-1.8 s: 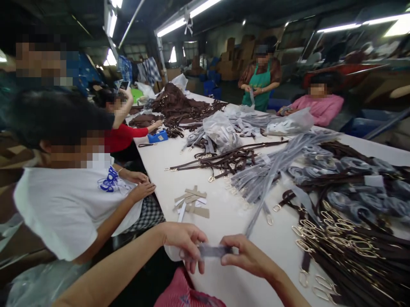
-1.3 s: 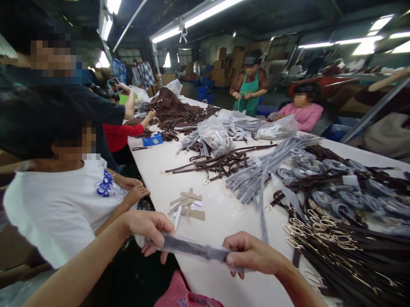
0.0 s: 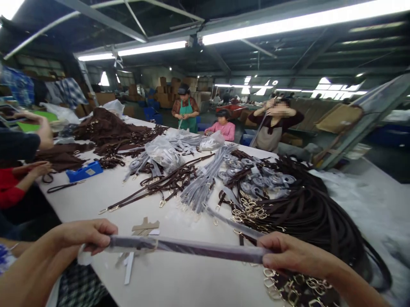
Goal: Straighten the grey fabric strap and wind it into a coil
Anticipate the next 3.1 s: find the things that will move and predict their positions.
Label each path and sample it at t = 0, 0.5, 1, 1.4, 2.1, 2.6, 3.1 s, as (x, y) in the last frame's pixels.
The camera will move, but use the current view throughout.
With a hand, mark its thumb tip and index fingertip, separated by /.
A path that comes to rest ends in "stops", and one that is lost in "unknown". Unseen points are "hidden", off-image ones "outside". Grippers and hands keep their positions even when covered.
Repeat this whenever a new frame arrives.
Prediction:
grey sleeved strap with metal clasps: (195, 248) (209, 234) (240, 240) (261, 248) (241, 245) (230, 242) (250, 257)
right hand: (265, 265)/(273, 267) (353, 295)/(361, 300) (308, 266)/(303, 266) outside outside outside outside

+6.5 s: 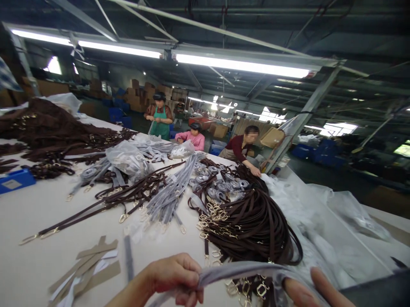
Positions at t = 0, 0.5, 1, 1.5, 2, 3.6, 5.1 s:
grey sleeved strap with metal clasps: (234, 270) (267, 207) (259, 180) (252, 185) (271, 201) (267, 208) (230, 263)
left hand: (203, 283)/(203, 304) (232, 262)/(231, 242) (183, 276)/(182, 269) (246, 207)/(232, 185) (253, 227)/(250, 246) (238, 253)/(240, 270) (219, 272)/(224, 268)

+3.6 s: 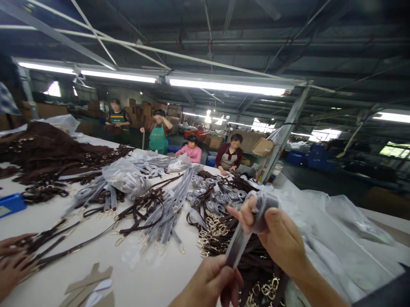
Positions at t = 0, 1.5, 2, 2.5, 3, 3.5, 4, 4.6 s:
grey sleeved strap with metal clasps: (253, 217) (227, 277) (218, 294) outside outside outside (229, 288) (217, 285)
left hand: (232, 264)/(237, 284) (217, 289)/(223, 286) unknown
right hand: (266, 210)/(247, 214) (233, 269)/outside unknown

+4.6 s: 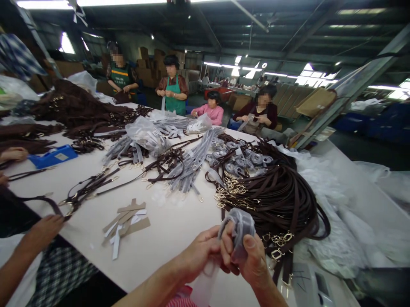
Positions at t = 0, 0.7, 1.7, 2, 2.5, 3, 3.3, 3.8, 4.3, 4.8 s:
grey sleeved strap with metal clasps: (238, 235) (236, 242) (227, 242) (223, 236) (213, 216) (215, 234) (215, 236) (214, 252) (217, 263) (219, 267)
left hand: (228, 251)/(235, 242) (225, 245)/(234, 250) (219, 234)/(221, 239) (217, 231)/(220, 233) (138, 175)/(136, 180) (205, 221)/(207, 221) (208, 229)/(208, 233) (212, 244)/(212, 249) (217, 249)/(218, 264) (222, 258)/(225, 269)
right hand: (247, 233)/(231, 238) (248, 247)/(229, 257) (242, 246)/(225, 244) (238, 239)/(226, 232) unknown

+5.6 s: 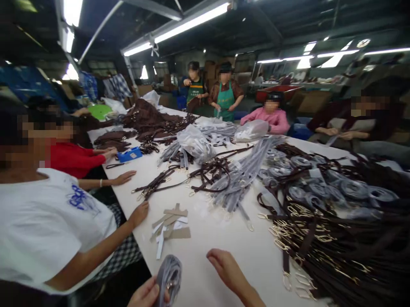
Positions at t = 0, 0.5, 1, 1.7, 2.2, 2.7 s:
grey sleeved strap with metal clasps: outside (132, 283) (171, 258) (252, 276) (266, 302) outside
white and tan paper strip: hidden (171, 228) (197, 240) (277, 302) outside outside
right hand: (210, 256)/(207, 261) (170, 235)/(167, 238) (196, 237)/(197, 247) (270, 303)/(265, 285) outside outside

